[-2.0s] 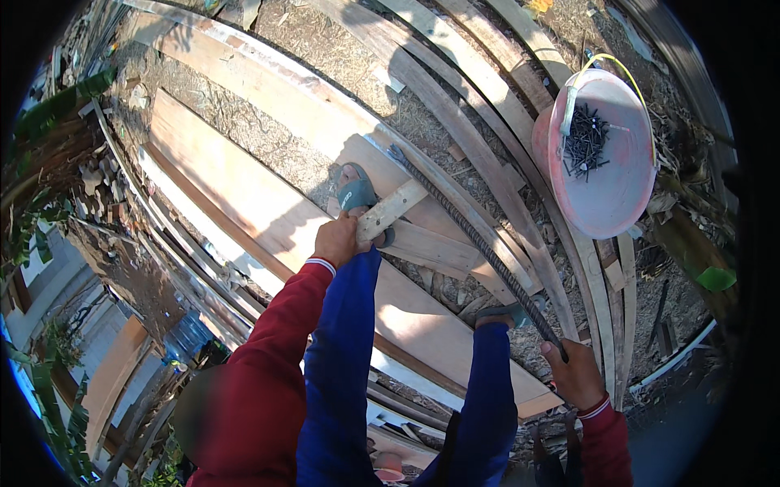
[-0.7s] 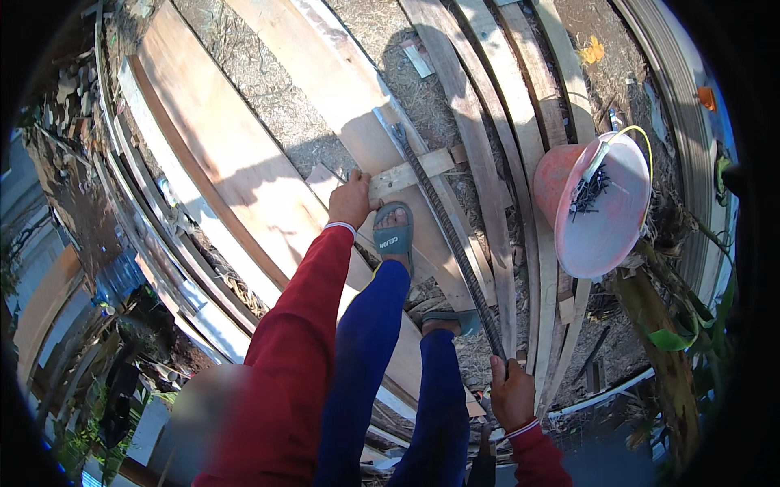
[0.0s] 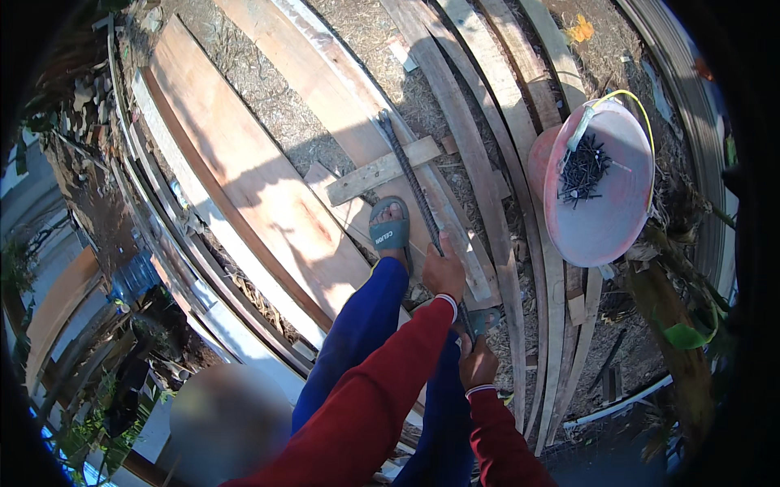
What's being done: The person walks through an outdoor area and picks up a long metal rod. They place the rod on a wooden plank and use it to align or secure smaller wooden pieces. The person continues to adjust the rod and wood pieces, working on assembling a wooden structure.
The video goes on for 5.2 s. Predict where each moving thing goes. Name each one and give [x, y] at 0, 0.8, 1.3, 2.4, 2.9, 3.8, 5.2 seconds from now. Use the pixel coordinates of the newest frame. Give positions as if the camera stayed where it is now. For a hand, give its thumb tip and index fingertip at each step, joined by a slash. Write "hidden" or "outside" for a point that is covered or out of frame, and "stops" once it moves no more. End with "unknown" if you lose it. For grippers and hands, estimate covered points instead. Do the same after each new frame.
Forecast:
long ribbed metal crowbar: [431, 226] [427, 267] [444, 252] [460, 230] [474, 210] [451, 229] [441, 256]
short wooden block: [383, 170] [383, 170] [375, 146] [384, 155] [387, 152] [389, 152] [397, 153]
left hand: [441, 234]/[438, 249] [372, 146]/[389, 169] [371, 165]/[347, 141] [379, 191]/[363, 165] [374, 186]/[362, 161] [374, 184]/[357, 162] [367, 112]/[370, 105]
right hand: [465, 337]/[475, 346] [470, 374]/[475, 383] [482, 387]/[484, 408] [517, 382]/[525, 408] [569, 338]/[587, 386] [493, 356]/[505, 377] [470, 368]/[475, 379]

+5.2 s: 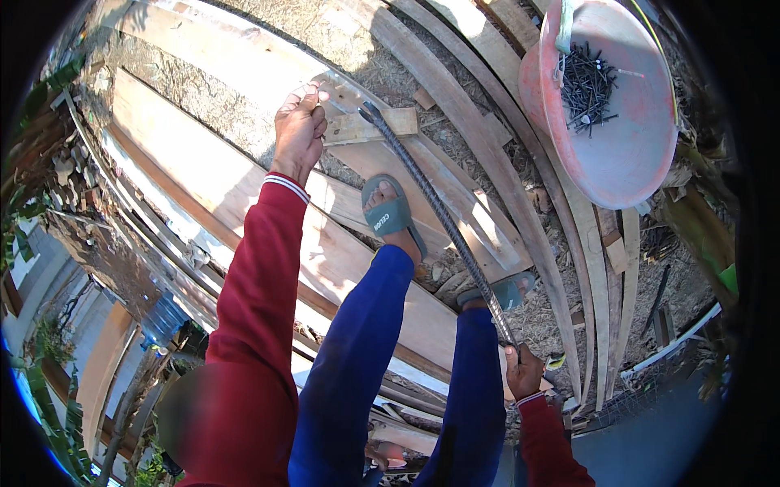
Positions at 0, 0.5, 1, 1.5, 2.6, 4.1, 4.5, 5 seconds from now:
long ribbed metal crowbar: [451, 228] [487, 276] [490, 261] [475, 241] [516, 266] [474, 266] [473, 253] [470, 231]
short wooden block: [363, 125] [356, 130] [364, 131] [310, 199] [420, 208] [413, 193] stops
left hand: [314, 92]/[316, 83] [292, 123]/[301, 118] [330, 160]/[312, 134] [313, 251]/[288, 246] [411, 248]/[388, 238] [467, 247]/[468, 258] [472, 240]/[470, 250] [377, 175]/[391, 187]
right hand: [508, 349]/[516, 360] [528, 404]/[531, 416] [540, 391]/[550, 406] [522, 332]/[531, 338] [586, 361]/[592, 374] [513, 369]/[524, 375] [517, 347]/[527, 351] [528, 323]/[536, 327]

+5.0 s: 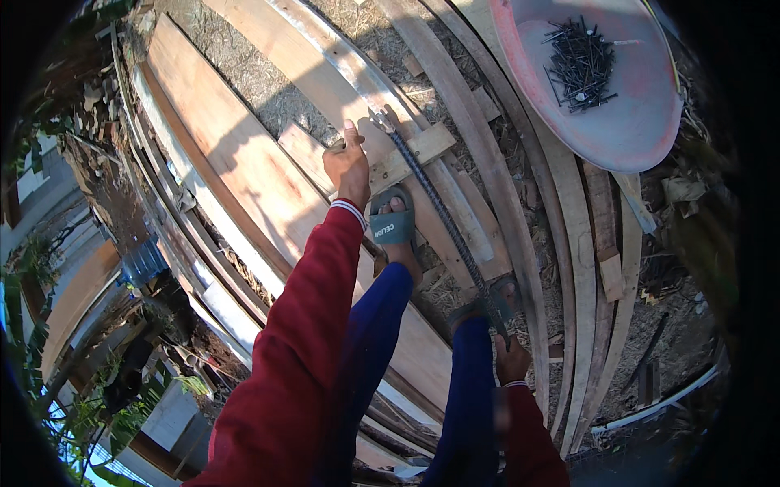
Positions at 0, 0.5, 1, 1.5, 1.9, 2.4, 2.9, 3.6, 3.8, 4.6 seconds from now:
long ribbed metal crowbar: [451, 223] [440, 227] [446, 250] [469, 304] [526, 361] [535, 386] [538, 362] [521, 334] [520, 311] [539, 348]
short wooden block: [396, 164] [396, 164] [396, 164] [398, 163] [423, 258] [442, 289] [463, 277] [455, 280] stops
left hand: [352, 130]/[368, 150] [356, 90]/[369, 109] [472, 21]/[461, 28] [363, 198]/[353, 168] [386, 284]/[380, 252] [408, 315]/[405, 293] [433, 295]/[436, 276] [427, 300]/[425, 278] [424, 299]/[420, 274] [430, 307]/[420, 282]
right hand: [496, 338]/[506, 346] [484, 342]/[494, 352] [474, 354]/[483, 365] [479, 457]/[477, 467] outside [547, 484]/outside [563, 462]/[563, 475] [533, 435]/[533, 446] [531, 407]/[535, 413] [572, 442]/[574, 453]

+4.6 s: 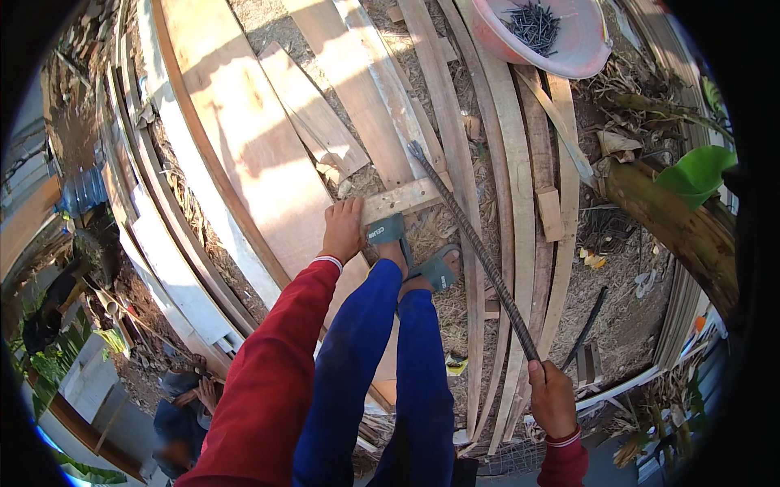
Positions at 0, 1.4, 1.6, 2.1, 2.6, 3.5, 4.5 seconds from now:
long ribbed metal crowbar: [484, 256] [453, 261] [451, 259] [459, 259] [443, 262] [435, 257] [427, 254]
left hand: [367, 227]/[360, 197] [407, 216]/[384, 192] [381, 208]/[375, 180] [381, 215]/[375, 188] [382, 214]/[373, 188] [436, 252]/[442, 272] [429, 255]/[430, 273]
right hand: [534, 363]/[537, 383] [480, 379]/[470, 397] [487, 380]/[477, 411] [492, 388]/[483, 416] [460, 382]/[461, 401] [445, 370]/[447, 380] [437, 361]/[441, 372]

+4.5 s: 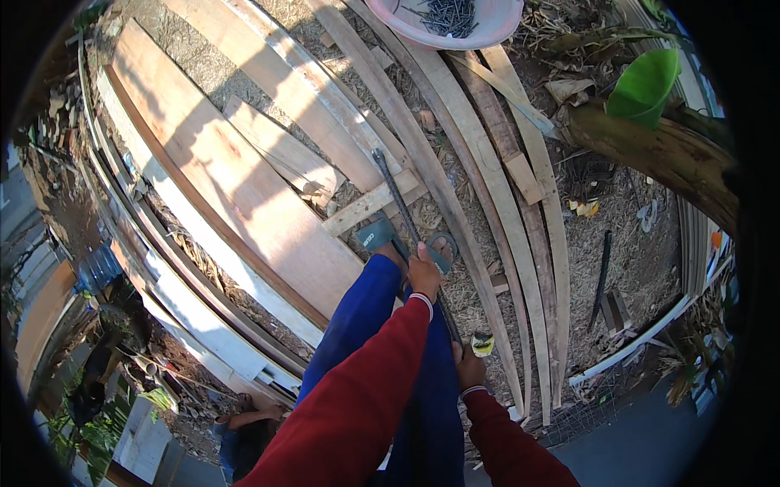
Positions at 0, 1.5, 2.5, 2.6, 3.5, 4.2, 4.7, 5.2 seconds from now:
long ribbed metal crowbar: [420, 247] [420, 263] [436, 263] [441, 274] [562, 212] [566, 163] hidden hidden
short wooden block: [370, 202] [370, 202] [370, 202] [384, 204] [501, 144] [496, 229] [425, 222] [370, 51]
left hand: [422, 248]/[429, 264] [412, 264]/[413, 283] [375, 231]/[352, 206] [378, 225]/[357, 196] [518, 170]/[511, 172] [491, 239]/[495, 234] [347, 180]/[357, 184] [154, 147]/[168, 149]
right hand: [454, 344]/[462, 354] [438, 343]/[443, 355] [457, 323]/[462, 333] [457, 337]/[461, 348] [555, 308]/[552, 323] [498, 282]/[516, 259] [430, 264]/[463, 244] [371, 96]/[446, 78]

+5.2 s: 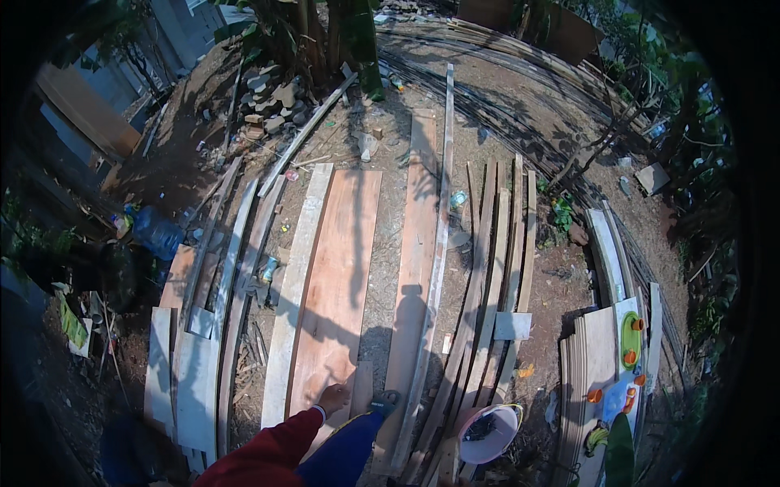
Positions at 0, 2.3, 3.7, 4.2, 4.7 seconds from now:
left hand: [350, 391]/[349, 393] [373, 185]/[371, 194] [401, 90]/[405, 95] [393, 70]/[394, 72] [395, 67]/[396, 69]
right hand: [438, 482]/[454, 481] [368, 80]/[371, 82] [288, 74]/[290, 73] [285, 97]/[283, 100] [305, 85]/[304, 91]

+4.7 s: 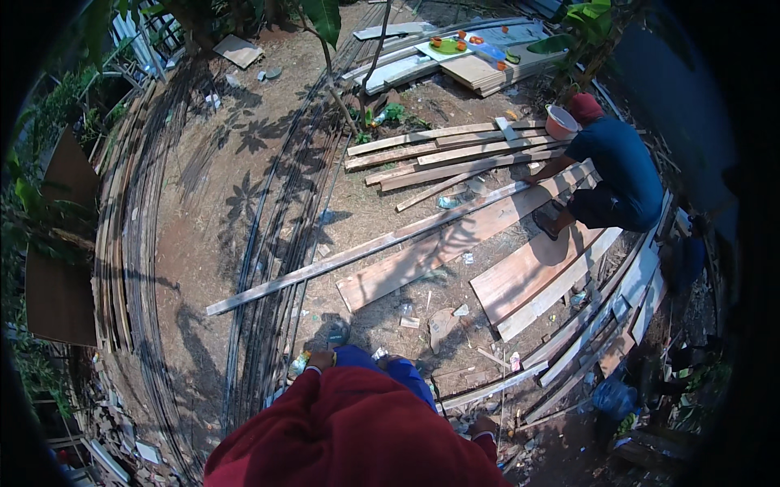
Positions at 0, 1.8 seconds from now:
left hand: [332, 359]/[331, 357] [269, 354]/[274, 364]
right hand: [466, 430]/[476, 420] [406, 384]/[411, 379]

